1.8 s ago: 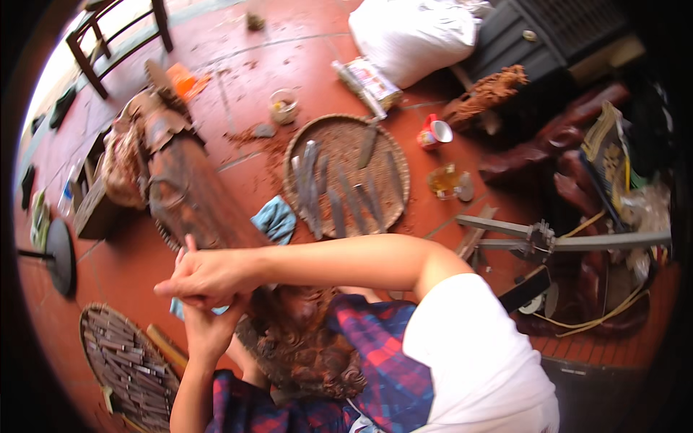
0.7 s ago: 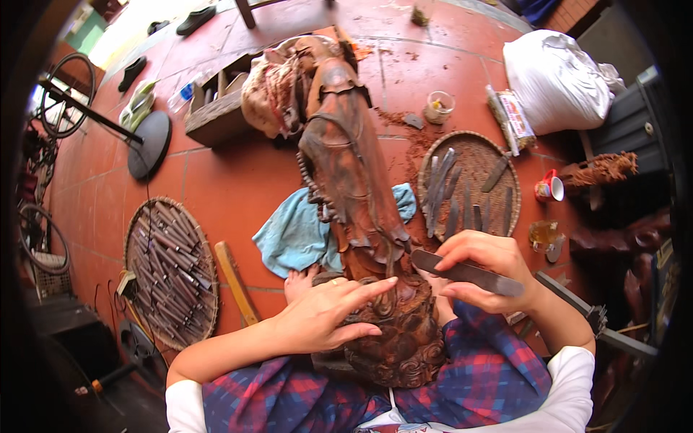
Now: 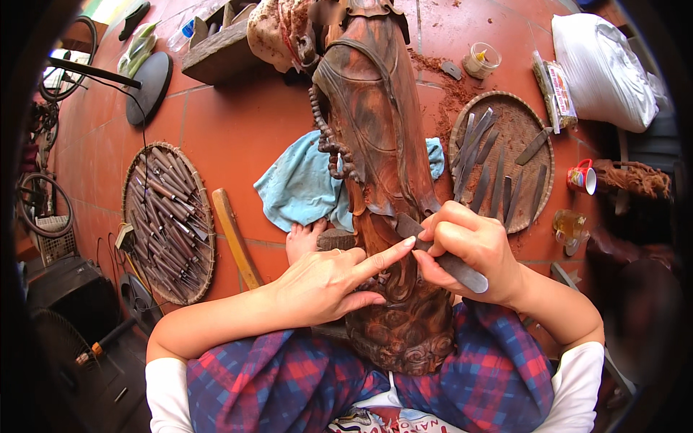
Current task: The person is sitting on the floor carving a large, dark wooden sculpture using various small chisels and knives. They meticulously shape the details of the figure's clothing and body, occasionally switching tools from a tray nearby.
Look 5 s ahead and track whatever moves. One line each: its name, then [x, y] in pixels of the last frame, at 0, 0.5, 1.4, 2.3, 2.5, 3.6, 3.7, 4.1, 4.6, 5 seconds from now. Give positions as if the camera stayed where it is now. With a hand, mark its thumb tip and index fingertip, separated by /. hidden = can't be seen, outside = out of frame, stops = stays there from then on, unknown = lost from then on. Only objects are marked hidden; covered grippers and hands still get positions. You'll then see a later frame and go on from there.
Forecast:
wide round-ended steel scraper blade: [442, 254] [419, 264] [424, 245] [402, 247] [409, 247] [462, 234] [458, 237] [441, 253] [397, 268] [388, 260]
left hand: [379, 302]/[413, 240] [386, 299]/[421, 240] [385, 300]/[420, 239] [386, 297]/[424, 238] [386, 298]/[423, 240] [361, 296]/[405, 239] [363, 293]/[405, 236] [367, 296]/[407, 244] [367, 293]/[414, 248] [367, 289]/[416, 246]
right hand: [424, 252]/[439, 248] [428, 261]/[441, 259] [433, 246]/[450, 247] [437, 237]/[454, 235] [436, 240]/[453, 238] [426, 241]/[448, 233] [425, 246]/[449, 236] [424, 250]/[441, 250] [427, 253]/[443, 258] [432, 251]/[451, 252]

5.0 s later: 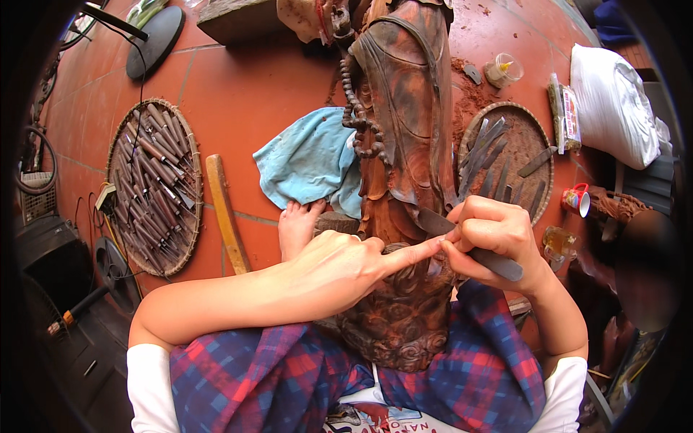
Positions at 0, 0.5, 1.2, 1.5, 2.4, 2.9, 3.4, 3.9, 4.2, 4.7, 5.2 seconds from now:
wide round-ended steel scraper blade: [469, 246] [454, 251] [446, 249] [454, 254] [534, 230] [521, 224] stops
dark angle-tipped steel scraper blade: [507, 195] [507, 195] [507, 195] [507, 195] [507, 195] [508, 203] [557, 210] [502, 264] [481, 256] [459, 252] [454, 260]
left hand: [371, 278]/[430, 238] [366, 270]/[433, 234] [370, 271]/[429, 233] [367, 267]/[435, 230] [352, 275]/[393, 213] [360, 272]/[403, 218] [363, 283]/[407, 233] [379, 292]/[424, 235] [382, 286]/[429, 226] [388, 286]/[427, 227] [388, 286]/[433, 229]
right hand: [448, 245]/[468, 248] [448, 245]/[467, 247] [445, 244]/[466, 247] [442, 245]/[460, 249] [507, 223]/[514, 222] [494, 202]/[502, 207] [541, 201]/[545, 201] [443, 260]/[451, 251] [430, 255]/[436, 248] [433, 250]/[433, 240] [436, 252]/[434, 243]

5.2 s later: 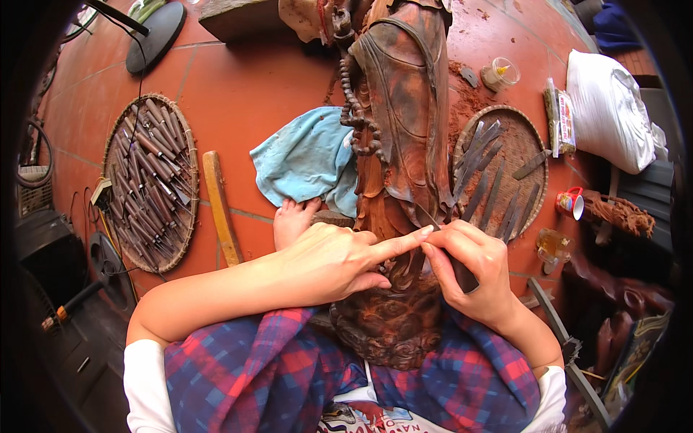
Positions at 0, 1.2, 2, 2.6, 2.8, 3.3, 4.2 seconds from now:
dark angle-tipped steel scraper blade: [449, 252] [440, 256] [449, 256] [458, 252] [469, 252] [466, 256] [462, 256]
left hand: [382, 284]/[427, 227] [383, 287]/[419, 228] [386, 287]/[429, 228] [381, 287]/[419, 233] [382, 283]/[420, 228] [374, 279]/[405, 223] [375, 280]/[402, 229]
right hand: [430, 249]/[428, 240] [433, 248]/[431, 241] [435, 252]/[434, 244] [435, 252]/[431, 247] [430, 250]/[430, 242] [417, 246]/[419, 237] [421, 246]/[419, 237]

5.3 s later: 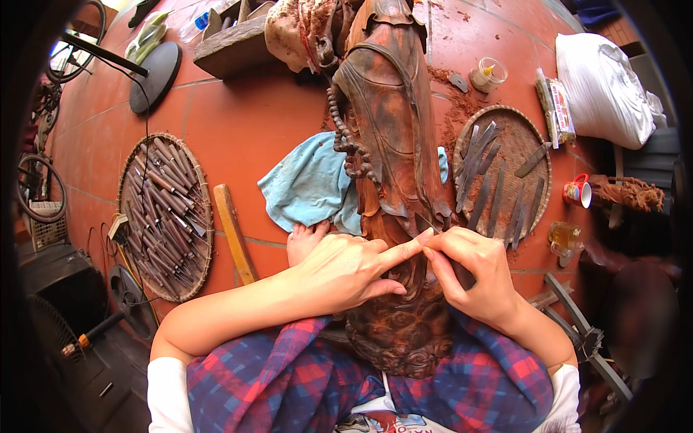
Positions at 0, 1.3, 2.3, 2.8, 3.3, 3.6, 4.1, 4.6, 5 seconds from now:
dark angle-tipped steel scraper blade: [450, 258] [442, 265] [444, 266] [447, 270] [438, 274] [437, 278] [448, 270] [453, 263] [462, 252]
left hand: [393, 292]/[427, 231] [390, 292]/[417, 230] [392, 295]/[414, 234] [387, 292]/[423, 236] [384, 303]/[410, 233] [393, 293]/[427, 222] [385, 306]/[412, 244] [384, 303]/[409, 242] [391, 300]/[418, 239]
right hand: [429, 255]/[427, 245] [426, 255]/[421, 243] [423, 253]/[421, 242] [430, 260]/[428, 250] [417, 259]/[419, 249] [416, 262]/[417, 255] [430, 259]/[426, 248] [428, 254]/[426, 247] [435, 249]/[431, 240]

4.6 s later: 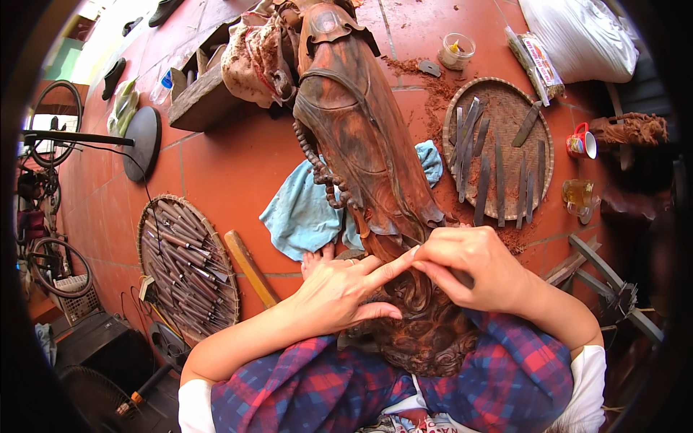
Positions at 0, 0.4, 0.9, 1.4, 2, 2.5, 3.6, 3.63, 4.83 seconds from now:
dark angle-tipped steel scraper blade: [452, 268] [457, 255] [448, 271] [450, 271] [446, 258] [443, 261] [460, 303] [460, 304] [458, 267]
left hand: [396, 316]/[408, 252] [403, 312]/[416, 248] [400, 307]/[417, 241] [403, 306]/[419, 241] [405, 304]/[417, 233] [404, 307]/[416, 236] [411, 308]/[419, 267] [413, 312]/[421, 274] [411, 304]/[424, 233]
right hand: [424, 266]/[420, 259] [429, 259]/[424, 250] [426, 261]/[418, 251] [427, 259]/[420, 249] [425, 254]/[417, 242] [424, 258]/[414, 246] [448, 317]/[438, 303] [445, 319]/[435, 307] [427, 261]/[430, 259]

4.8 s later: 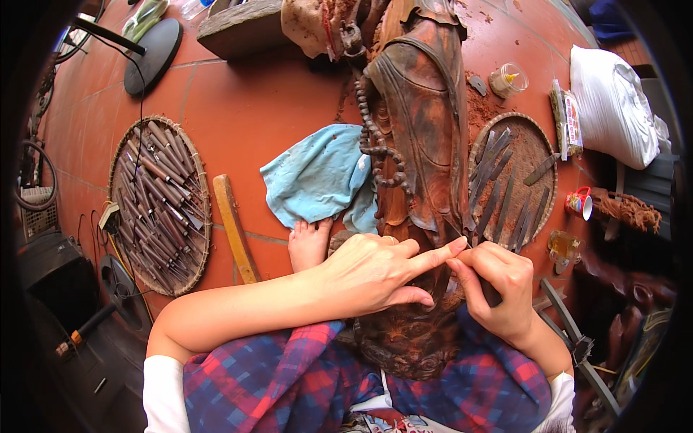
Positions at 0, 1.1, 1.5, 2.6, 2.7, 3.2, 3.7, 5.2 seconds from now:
dark angle-tipped steel scraper blade: [483, 278] [505, 213] [496, 210] [499, 215] [500, 202] [500, 228] [501, 232] [506, 217]
left hand: [422, 304]/[460, 238] [477, 335]/[516, 316] [483, 326]/[528, 290] [504, 324]/[539, 272] [511, 308]/[542, 255] [497, 333]/[530, 280] [494, 327]/[530, 277] [504, 320]/[536, 261]
right hand: [455, 266]/[459, 264] [484, 218]/[484, 202] [475, 219]/[476, 213] [478, 220]/[477, 213] [487, 213]/[485, 205] [478, 227]/[478, 216] [485, 236]/[479, 227] [490, 220]/[487, 214]

